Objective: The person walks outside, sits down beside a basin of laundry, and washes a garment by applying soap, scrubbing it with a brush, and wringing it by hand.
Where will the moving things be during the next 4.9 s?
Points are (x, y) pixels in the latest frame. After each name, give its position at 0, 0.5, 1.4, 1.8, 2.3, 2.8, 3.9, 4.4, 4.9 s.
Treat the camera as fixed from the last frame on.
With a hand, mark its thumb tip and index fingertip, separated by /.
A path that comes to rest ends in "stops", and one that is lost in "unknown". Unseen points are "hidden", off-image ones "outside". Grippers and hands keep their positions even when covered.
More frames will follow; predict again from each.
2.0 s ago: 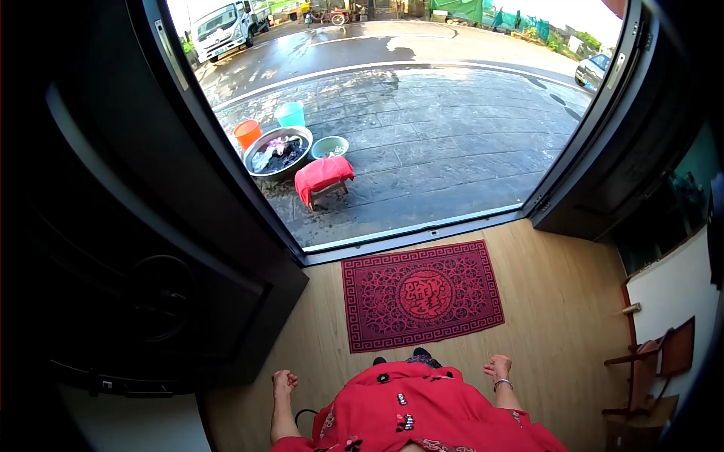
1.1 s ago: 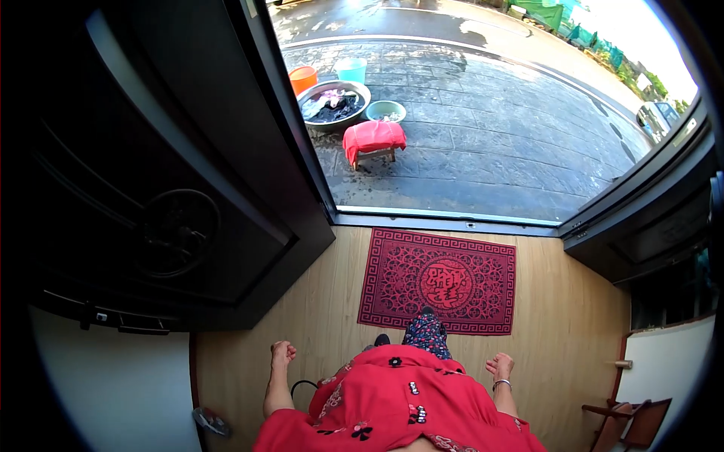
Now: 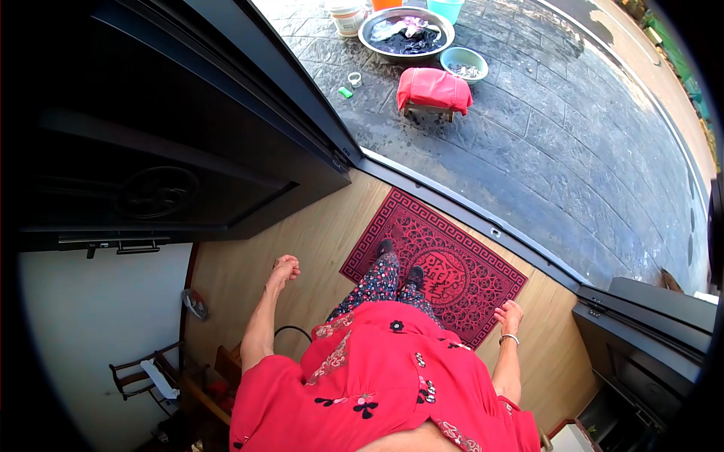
small light blue plastic basin with grey cloth: (464, 66) (464, 66) (464, 66) (464, 66) (464, 66) (464, 66) (464, 66) (463, 65) (484, 64)
left hand: (296, 262)/(297, 263) (325, 220)/(326, 220) (380, 125)/(378, 127) (399, 108)/(396, 112) (380, 79)/(379, 83) (363, 45)/(362, 47) (440, 69)/(439, 70) (440, 76)/(438, 79) (435, 75)/(434, 77)
right hand: (508, 303)/(508, 300) (518, 279)/(517, 278) (551, 136)/(548, 140) (543, 85)/(540, 87) (542, 120)/(541, 123) (484, 30)/(486, 35) (489, 67)/(494, 70) (482, 71)/(482, 73) (490, 80)/(493, 81)

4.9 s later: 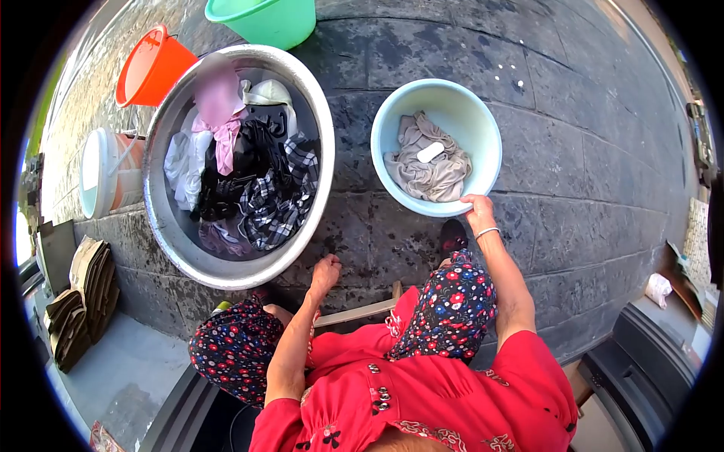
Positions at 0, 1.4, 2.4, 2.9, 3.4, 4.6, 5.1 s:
pink garment: (223, 127) (223, 127) (223, 127) (217, 117) (129, 188) (196, 208) (188, 235)
left hand: (338, 261)/(338, 257) (151, 348)/(150, 339) (211, 172)/(210, 170) (231, 155)/(228, 153) (82, 204)/(90, 193) (152, 204)/(166, 190) (133, 253)/(164, 221)
right hand: (463, 198)/(466, 190) (226, 270)/(221, 241) (193, 211)/(194, 191) (187, 208)/(188, 195) (169, 196)/(177, 181) (206, 196)/(220, 193) (157, 220)/(160, 220)

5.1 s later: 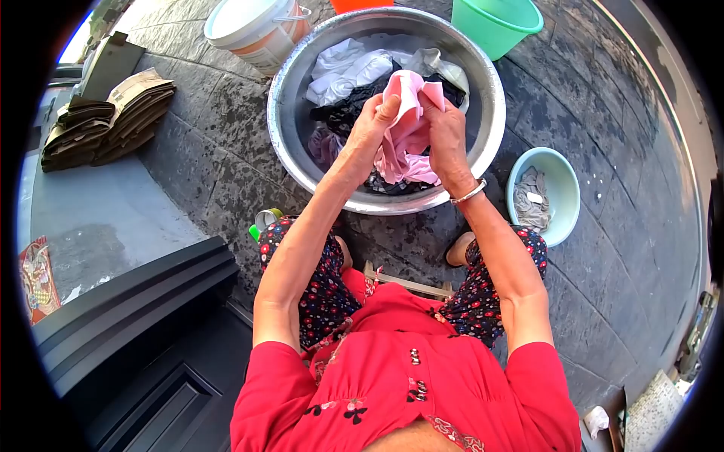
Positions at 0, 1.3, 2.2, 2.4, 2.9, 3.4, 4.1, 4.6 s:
pink garment: (408, 127) (406, 123) (371, 141) (371, 131) (395, 141) (409, 155) (377, 144) (398, 154)
left hand: (388, 91)/(398, 98) (327, 85)/(338, 83) (323, 116)/(335, 106) (320, 136)/(330, 134) (411, 184)/(411, 175) (401, 143)/(401, 123) (349, 94)/(350, 98) (245, 210)/(244, 208)
right hand: (423, 95)/(411, 96) (474, 75)/(467, 79) (396, 124)/(390, 133) (418, 90)/(411, 89) (425, 141)/(404, 137) (382, 170)/(391, 147) (386, 154)/(380, 149) (409, 161)/(409, 152)

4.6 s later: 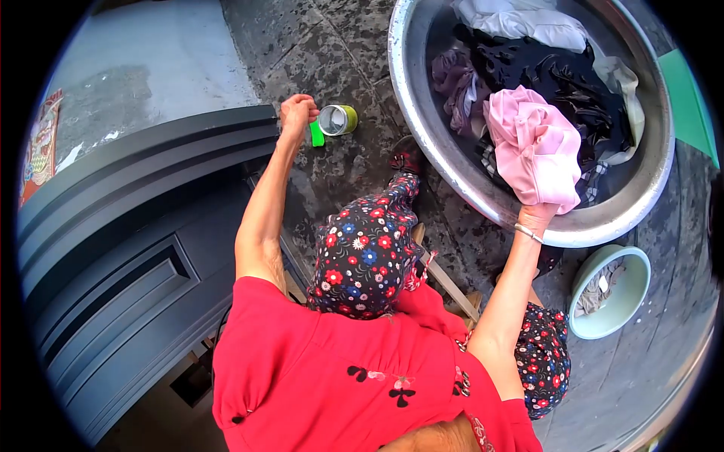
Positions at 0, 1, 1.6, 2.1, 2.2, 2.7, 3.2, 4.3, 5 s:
pink garment: (534, 147) (530, 141) (527, 140) (564, 150) (557, 139) (543, 145) (549, 137) (544, 140) (540, 128)
small white soap piece: (337, 118) (337, 118) (334, 119) (330, 121) (330, 121) (432, 79) (524, 179) hidden hidden
left hand: (313, 98)/(313, 95) (301, 124)/(297, 124) (338, 113)/(337, 112) (333, 119)/(335, 112) (331, 124)/(332, 117) (431, 77)/(440, 64) (537, 187)/(538, 176) (549, 190)/(544, 185) (555, 154)/(545, 150)
right hand: (543, 168)/(547, 156) (528, 163)/(544, 149) (541, 159)/(545, 147) (603, 175)/(598, 160) (582, 151)/(574, 127) (567, 148)/(550, 121) (584, 161)/(580, 139) (590, 183)/(547, 134) (588, 176)/(545, 129)

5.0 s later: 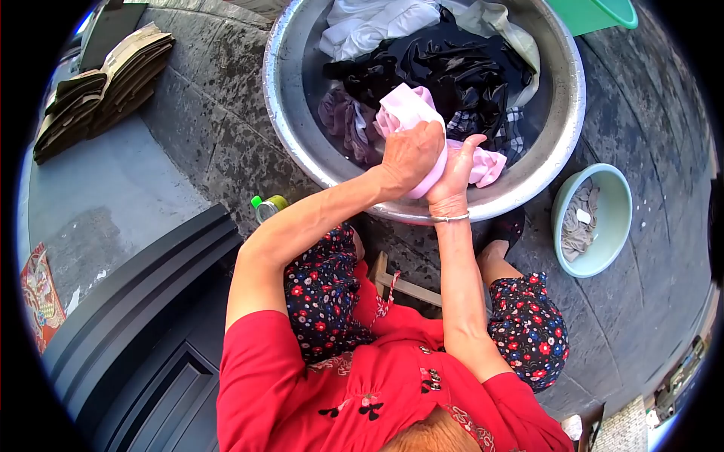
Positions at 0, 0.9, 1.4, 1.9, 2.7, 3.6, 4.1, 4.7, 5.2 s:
pink garment: (414, 122) (437, 133) (404, 130) (393, 131) (398, 150) (361, 150) (382, 140) (358, 163) (373, 160)
left hand: (440, 136)/(430, 139) (422, 89)/(417, 94) (459, 131)/(453, 129) (442, 138)/(434, 132) (373, 139)/(381, 131) (406, 130)/(401, 134) (442, 152)/(444, 134) (445, 142)/(434, 130) (395, 81)/(396, 87)
right hand: (485, 136)/(421, 119) (480, 119)/(454, 108) (456, 121)/(432, 109) (450, 120)/(422, 115) (439, 90)/(425, 98) (407, 133)/(394, 138) (459, 121)/(438, 118) (480, 111)/(408, 108) (404, 120)/(390, 93)

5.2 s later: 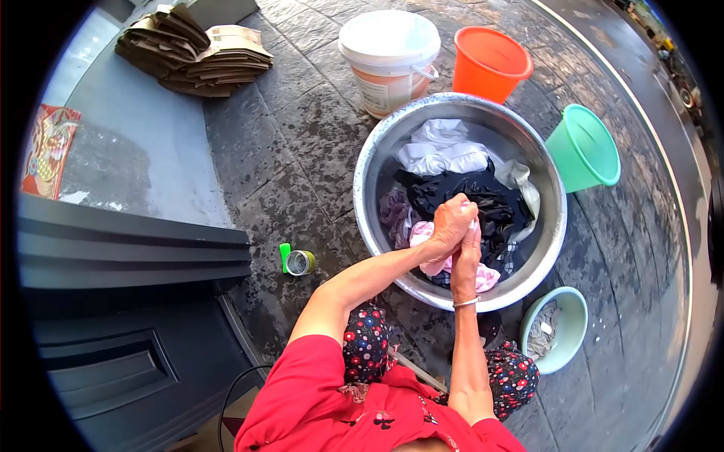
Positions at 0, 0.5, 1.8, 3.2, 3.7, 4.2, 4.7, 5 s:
pink garment: (443, 246) (510, 285) (492, 269) (500, 261) (507, 276) (494, 285) (493, 286) (487, 280)
small white soap piece: (467, 208) hidden (497, 244) (503, 234) (503, 247) (494, 272) (504, 267) hidden
left hand: (473, 206)/(468, 209) (500, 251)/(500, 245) (510, 251)/(502, 247) (505, 243)/(509, 233) (503, 257)/(508, 251) (492, 271)/(499, 264) (505, 266)/(500, 266) (500, 305)/(500, 299)
right hand: (477, 228)/(468, 212) (521, 246)/(498, 246) (502, 244)/(502, 245) (519, 269)/(516, 266) (537, 302)/(535, 291) (517, 302)/(515, 304) (512, 308)/(510, 310) (512, 311)/(510, 312)

